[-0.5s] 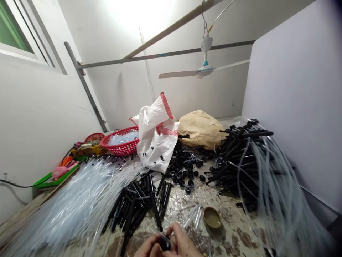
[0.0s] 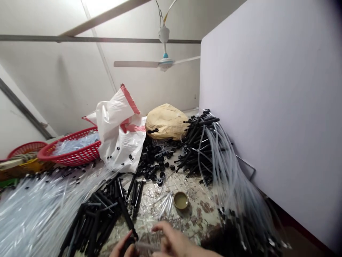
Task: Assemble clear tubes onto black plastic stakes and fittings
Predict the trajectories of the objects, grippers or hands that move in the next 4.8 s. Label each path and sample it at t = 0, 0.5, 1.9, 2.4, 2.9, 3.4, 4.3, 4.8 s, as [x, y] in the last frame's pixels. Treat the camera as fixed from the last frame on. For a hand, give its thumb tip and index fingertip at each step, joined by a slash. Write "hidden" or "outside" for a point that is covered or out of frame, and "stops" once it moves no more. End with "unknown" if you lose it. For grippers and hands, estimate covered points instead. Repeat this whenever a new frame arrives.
round black plastic fitting: hidden hidden outside [115, 256] [120, 250] [127, 256] [148, 238] [149, 242]
right hand: outside/[151, 235] [209, 214]/[203, 217] [160, 249]/[157, 250] [160, 245]/[159, 250] [193, 210]/[189, 210] [157, 255]/[155, 256] [184, 199]/[183, 202] [184, 200]/[188, 205]

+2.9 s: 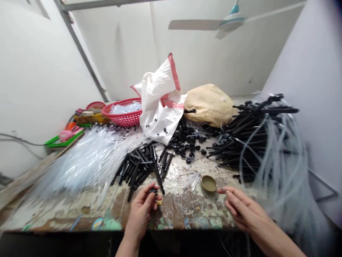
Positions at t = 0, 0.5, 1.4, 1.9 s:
round black plastic fitting: [154, 191] [158, 197] [175, 194] [176, 197]
left hand: [154, 194]/[154, 184] [163, 203]/[161, 190] [180, 199]/[177, 187] [180, 201]/[178, 190]
right hand: [229, 192]/[220, 190] [184, 209]/[180, 209] [214, 180]/[212, 182] [213, 180]/[215, 187]

